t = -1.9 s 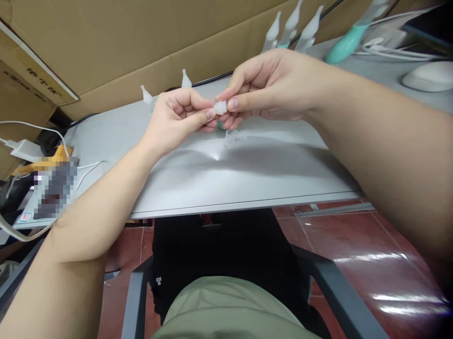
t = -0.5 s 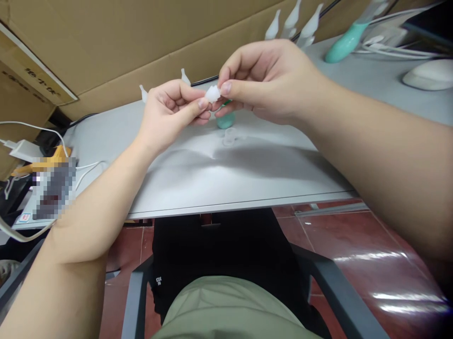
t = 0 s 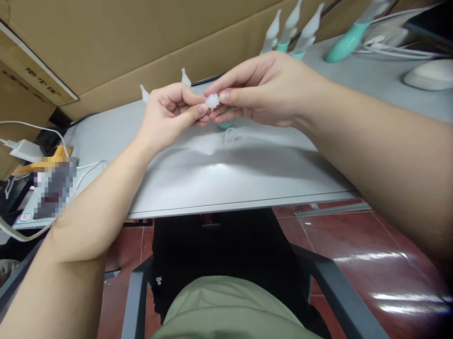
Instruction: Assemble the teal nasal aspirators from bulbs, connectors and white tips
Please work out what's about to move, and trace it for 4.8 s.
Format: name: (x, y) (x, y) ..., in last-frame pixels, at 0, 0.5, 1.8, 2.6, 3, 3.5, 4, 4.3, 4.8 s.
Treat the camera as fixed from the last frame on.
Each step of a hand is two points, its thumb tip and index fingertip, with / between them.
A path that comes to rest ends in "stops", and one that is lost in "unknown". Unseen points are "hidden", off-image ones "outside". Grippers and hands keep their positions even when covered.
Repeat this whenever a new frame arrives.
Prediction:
white silicone aspirator tip: (212, 102) (208, 87) (210, 94) (212, 106) (211, 110) (207, 93) (210, 97) stops
left hand: (214, 105)/(192, 107) (209, 86)/(189, 98) (202, 100)/(190, 102) (211, 108)/(190, 112) (208, 107)/(187, 112) (200, 97)/(186, 101) (202, 100)/(185, 104) stops
right hand: (209, 101)/(205, 94) (199, 85)/(216, 80) (212, 93)/(218, 91) (205, 107)/(212, 99) (206, 109)/(212, 102) (209, 93)/(217, 88) (208, 104)/(219, 96) (214, 99)/(219, 97) (219, 97)/(221, 95)

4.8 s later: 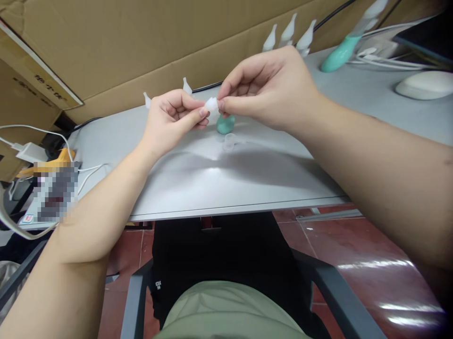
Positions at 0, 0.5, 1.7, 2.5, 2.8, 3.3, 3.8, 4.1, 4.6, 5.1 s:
white silicone aspirator tip: (212, 106) (213, 107) (213, 112) (214, 112) (214, 108) (214, 113) (221, 147) (223, 154) (220, 156) (220, 156)
clear plastic connector: (229, 142) (229, 142) (229, 142) (229, 142) (229, 142) (229, 142) (229, 142) (229, 142) (226, 145) (215, 112)
left hand: (204, 106)/(189, 110) (208, 108)/(191, 113) (206, 117)/(196, 118) (202, 122)/(193, 118) (202, 113)/(192, 114) (206, 115)/(193, 118) (208, 147)/(216, 150) (214, 159)/(223, 158) (218, 142)/(222, 147) (211, 118)/(201, 118)
right hand: (218, 105)/(220, 103) (215, 113)/(221, 100) (217, 111)/(221, 113) (211, 112)/(220, 116) (205, 117)/(222, 105) (207, 121)/(218, 106) (231, 128)/(246, 128) (249, 137)/(249, 138) (249, 140)/(248, 141) (210, 112)/(224, 103)

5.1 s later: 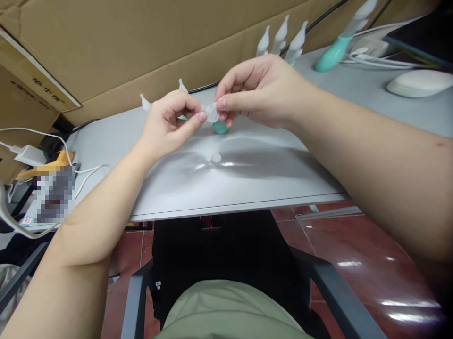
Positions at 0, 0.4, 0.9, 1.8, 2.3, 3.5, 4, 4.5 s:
clear plastic connector: (211, 112) (210, 112) (209, 112) (210, 112) (211, 110) (206, 105) (210, 111) (223, 88)
left hand: (206, 118)/(198, 118) (205, 120)/(196, 117) (202, 116)/(191, 117) (206, 116)/(200, 114) (202, 117)/(200, 111) (198, 115)/(198, 109) (206, 112)/(198, 121) (211, 115)/(202, 104)
right hand: (205, 113)/(219, 104) (205, 112)/(216, 105) (202, 117)/(209, 105) (202, 116)/(215, 103) (202, 120)/(203, 103) (197, 109)/(200, 102) (194, 134)/(190, 106) (202, 105)/(220, 81)

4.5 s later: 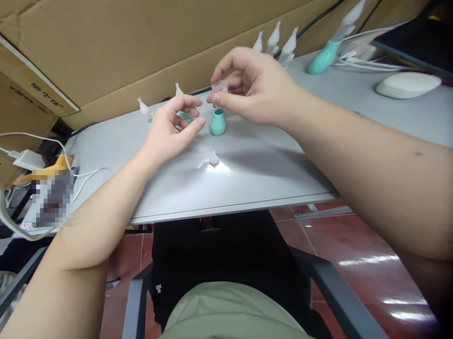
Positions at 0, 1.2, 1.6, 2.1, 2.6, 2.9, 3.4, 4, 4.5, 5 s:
white silicone aspirator tip: (214, 159) (214, 159) (214, 159) (214, 159) (214, 159) (214, 159) (214, 159) (210, 99) (206, 108) (204, 109)
clear plastic connector: (219, 91) (209, 106) (207, 110) (204, 111) (201, 111) (199, 112) (196, 113) (202, 119) (203, 120) hidden
teal aspirator bulb: (218, 122) (201, 129) (197, 129) (197, 125) (195, 126) (191, 122) (194, 134) (197, 138) (198, 138) hidden
left hand: (208, 118)/(199, 107) (210, 116)/(207, 131) (209, 115)/(200, 132) (211, 115)/(197, 135) (213, 118)/(198, 134) (206, 107)/(198, 127) (199, 118)/(197, 119) (203, 124)/(207, 124) (203, 126)/(201, 133) unknown
right hand: (199, 108)/(216, 85) (199, 106)/(212, 105) (197, 112)/(209, 112) unknown

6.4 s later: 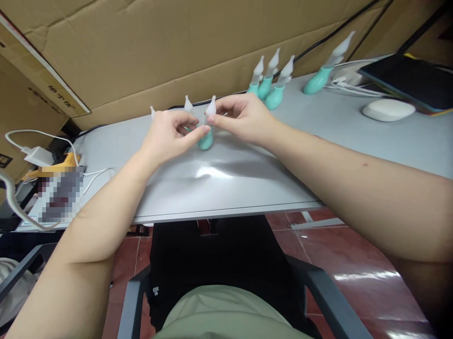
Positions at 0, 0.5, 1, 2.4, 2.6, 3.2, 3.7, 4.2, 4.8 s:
white silicone aspirator tip: (212, 107) (222, 96) stops
clear plastic connector: (209, 122) (220, 109) stops
teal aspirator bulb: (205, 140) (218, 123) (219, 120) stops
white silicone aspirator tip: (154, 113) (154, 113) (154, 113) (154, 113) (154, 113) (168, 109) (179, 105) (187, 110) (196, 117)
clear plastic connector: (159, 124) (159, 124) (159, 124) (159, 124) (159, 124) (167, 120) (174, 118) (179, 122) (187, 128)
teal aspirator bulb: (163, 135) (163, 135) (163, 135) (163, 135) (163, 135) (165, 131) (167, 129) (171, 132) (179, 137)
left hand: (208, 129)/(197, 133) (148, 81)/(148, 89) (166, 123)/(161, 104) (137, 129)/(154, 129) (161, 124)/(169, 116) unknown
right hand: (195, 122)/(207, 123) (204, 120)/(218, 115) (220, 140)/(229, 121) (238, 114)/(272, 100) (240, 114)/(273, 101) (223, 92)/(256, 96) (187, 130)/(205, 107) (164, 130)/(181, 118) (160, 135)/(188, 125)

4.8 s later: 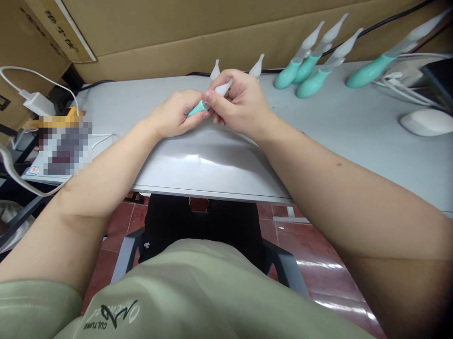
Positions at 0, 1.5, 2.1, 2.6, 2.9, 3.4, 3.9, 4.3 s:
white silicone aspirator tip: (223, 89) (220, 94) (207, 96) (202, 109) (211, 96) (189, 151) stops
clear plastic connector: (210, 100) (209, 111) (199, 108) (193, 119) (188, 123) (184, 116) (195, 107) (195, 109)
left hand: (211, 111)/(207, 118) (194, 103)/(196, 84) (206, 122)/(192, 115) (196, 131)/(188, 126) (192, 130)/(188, 123) (191, 131)/(185, 113) (205, 112)/(182, 102) (205, 116)/(181, 102)
right hand: (182, 103)/(212, 96) (198, 87)/(208, 103) (186, 99)/(205, 103) (186, 121)/(203, 117) (186, 107)/(210, 106) (187, 160)/(189, 152) (182, 109)/(201, 110) (186, 110)/(202, 111)

